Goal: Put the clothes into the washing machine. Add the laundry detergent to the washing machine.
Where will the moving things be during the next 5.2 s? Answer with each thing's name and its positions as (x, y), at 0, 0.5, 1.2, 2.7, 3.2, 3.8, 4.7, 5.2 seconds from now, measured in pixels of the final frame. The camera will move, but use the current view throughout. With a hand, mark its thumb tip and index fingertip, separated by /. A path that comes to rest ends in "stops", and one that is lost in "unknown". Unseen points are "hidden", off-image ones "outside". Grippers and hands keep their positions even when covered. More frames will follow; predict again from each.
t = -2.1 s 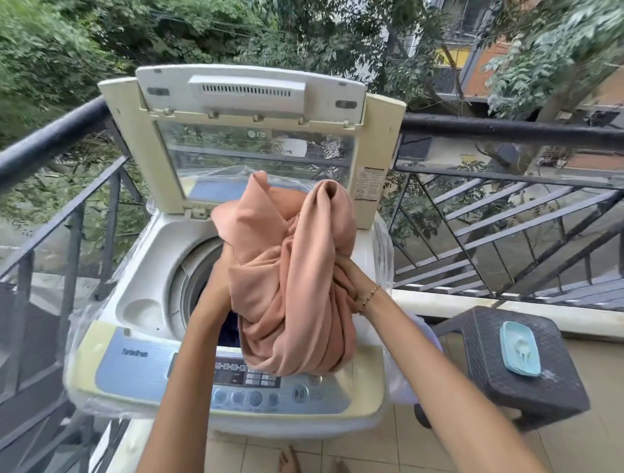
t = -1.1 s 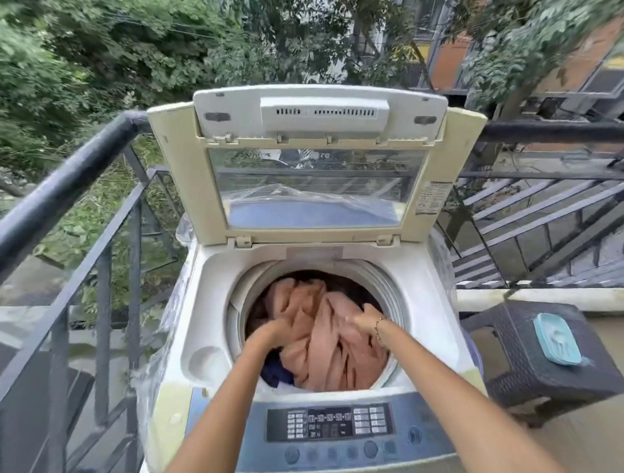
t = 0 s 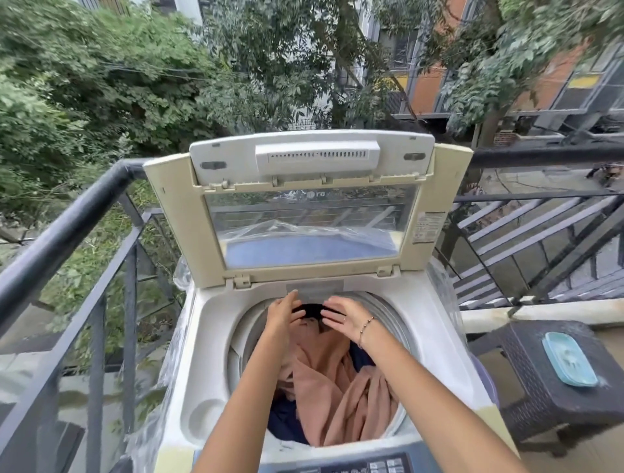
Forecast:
light blue detergent tub: (569, 359) (569, 359) (569, 359) (569, 359) (569, 359) (569, 359) (568, 358) (526, 306)
small mint green scoop: (572, 363) (572, 363) (572, 363) (572, 363) (572, 363) (572, 363) (572, 363) (530, 306)
left hand: (296, 294)/(296, 297) (290, 285)/(293, 294) (290, 293)/(290, 301) (289, 299)/(291, 310) (361, 309)/(371, 311) (550, 317)/(552, 322) (531, 345)/(528, 351) (525, 305)/(513, 311)
right hand: (328, 303)/(324, 301) (336, 287)/(335, 290) (333, 289)/(335, 298) (338, 297)/(338, 301) (406, 296)/(403, 297) (583, 340)/(572, 341) (587, 381)/(578, 385) (559, 326)/(559, 328)

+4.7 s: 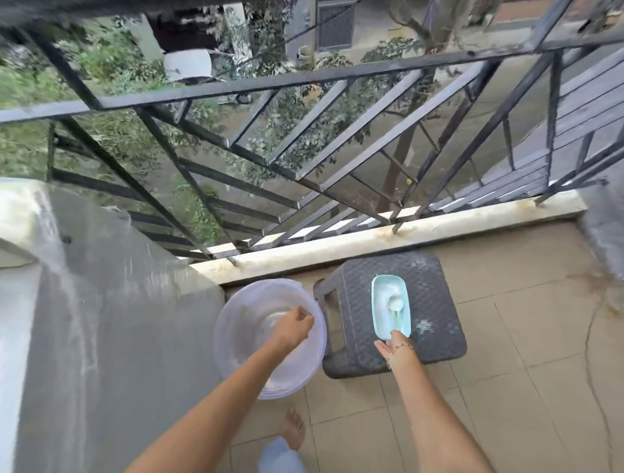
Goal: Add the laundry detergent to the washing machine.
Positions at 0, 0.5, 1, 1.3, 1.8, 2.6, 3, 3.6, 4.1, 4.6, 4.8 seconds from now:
light blue detergent tub: (391, 306) (315, 264) (19, 263) outside outside outside outside outside outside outside outside
small mint green scoop: (396, 308) (322, 262) (28, 260) outside outside outside outside outside outside outside outside
left hand: (311, 318)/(312, 322) (267, 283)/(274, 282) outside outside outside outside outside outside outside outside outside
right hand: (390, 341)/(387, 341) (330, 301)/(333, 301) (32, 308)/(56, 301) outside outside outside outside outside outside outside outside

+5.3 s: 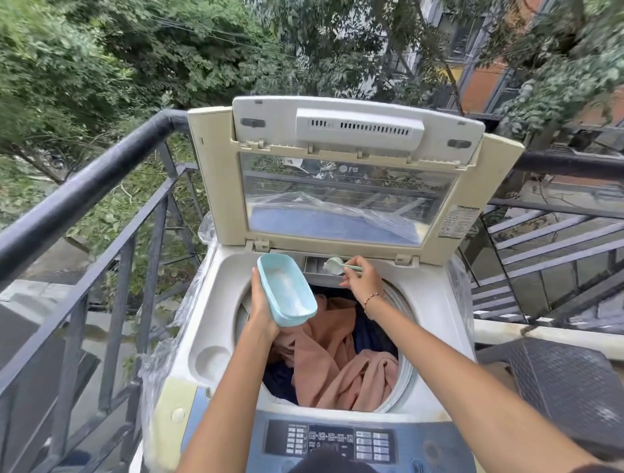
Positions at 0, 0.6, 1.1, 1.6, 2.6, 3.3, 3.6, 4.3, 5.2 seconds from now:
light blue detergent tub: (287, 289) (290, 291) (295, 289) (283, 283) (292, 285) (297, 293) (298, 294) (311, 305) (520, 325)
small mint green scoop: (339, 265) (340, 261) (298, 277) (288, 303) (311, 275) (335, 265) (340, 261) (322, 303) (562, 328)
left hand: (256, 267)/(285, 270) (261, 268)/(291, 273) (275, 258)/(307, 271) (266, 251)/(295, 271) (261, 267)/(294, 265) (266, 273)/(294, 272) (268, 274)/(297, 273) (283, 284)/(320, 284) (536, 314)/(530, 322)
right hand: (347, 268)/(347, 271) (350, 271)/(345, 266) (316, 279)/(306, 276) (309, 297)/(293, 298) (322, 274)/(320, 275) (346, 272)/(338, 266) (349, 269)/(343, 262) (333, 294)/(334, 286) (576, 329)/(571, 323)

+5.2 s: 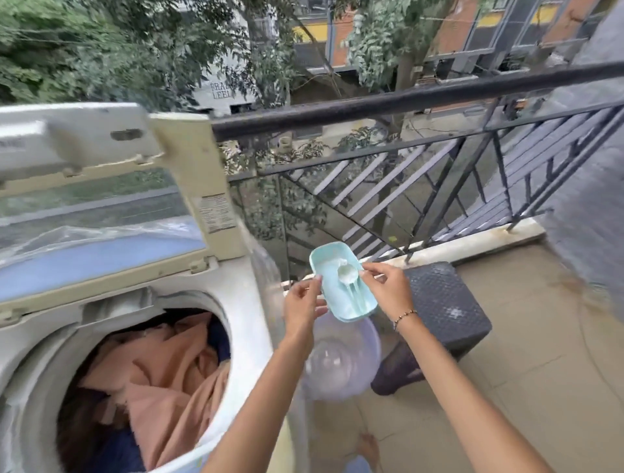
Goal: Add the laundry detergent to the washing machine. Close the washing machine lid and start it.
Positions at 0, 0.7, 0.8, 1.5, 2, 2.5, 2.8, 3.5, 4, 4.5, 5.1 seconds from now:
grey detergent drawer: (119, 307) (119, 307) (119, 307) (119, 307) (119, 307) (119, 307) (121, 308) (120, 302) (112, 302) (94, 309) (94, 309)
light blue detergent tub: (342, 281) (422, 310) (419, 311) (422, 302) stops
small mint green scoop: (350, 280) (435, 300) (432, 301) stops
folding washing machine lid with window: (97, 219) (97, 219) (97, 219) (97, 219) (97, 219) (97, 219) (97, 219) (97, 219) (97, 219) (97, 219) (78, 225)
left hand: (320, 277)/(321, 285) (427, 304)/(423, 300) (427, 304)/(422, 301) (399, 285)/(399, 284) (256, 271)/(258, 263) (65, 336)/(67, 332) (65, 340)/(68, 329) (76, 312)/(78, 317) (100, 314)/(108, 318) outside outside
right hand: (363, 275)/(361, 270) (447, 300)/(441, 296) (444, 301)/(438, 297) (431, 279)/(426, 276) (284, 254)/(275, 252) (142, 306)/(137, 306) (148, 316)/(151, 308) (148, 291)/(157, 291) (142, 290)/(155, 290) (40, 215)/(37, 210) outside

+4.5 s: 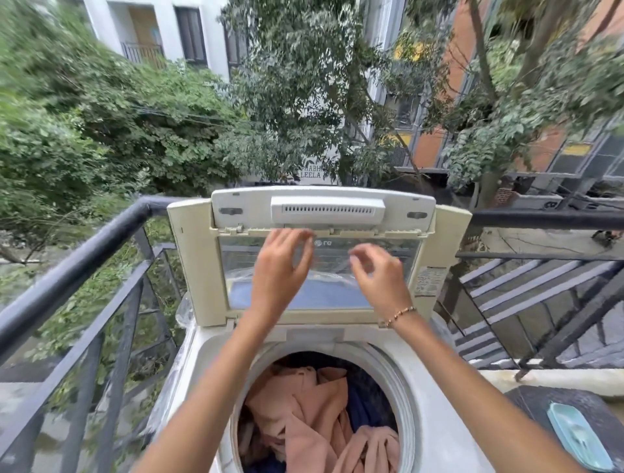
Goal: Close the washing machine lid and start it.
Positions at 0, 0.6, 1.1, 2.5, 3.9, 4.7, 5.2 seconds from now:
folding washing machine lid with window: (320, 265) (317, 267) (320, 287) (316, 386) (322, 397) stops
left hand: (310, 241)/(311, 236) (303, 187)/(298, 194) (314, 249)/(302, 243) outside outside outside outside
right hand: (353, 258)/(349, 254) (355, 201)/(356, 188) (364, 256)/(375, 260) outside outside outside outside

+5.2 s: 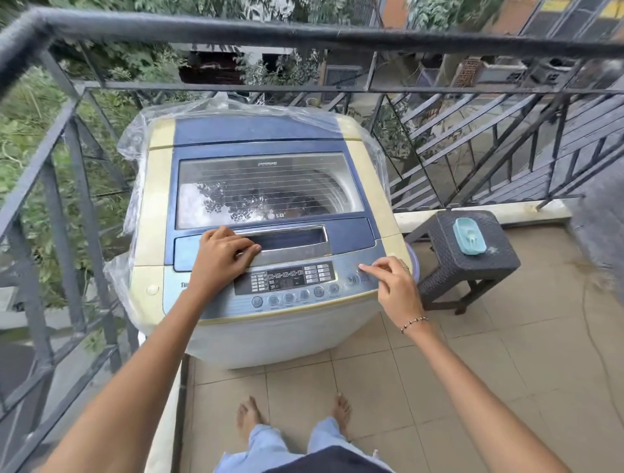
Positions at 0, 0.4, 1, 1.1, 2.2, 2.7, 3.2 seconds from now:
right hand: (388, 280)/(365, 263) (370, 269)/(364, 270) (372, 273)/(362, 269) (377, 276)/(362, 269) (292, 316)/(277, 300) (281, 311)/(276, 301) (280, 315)/(275, 304)

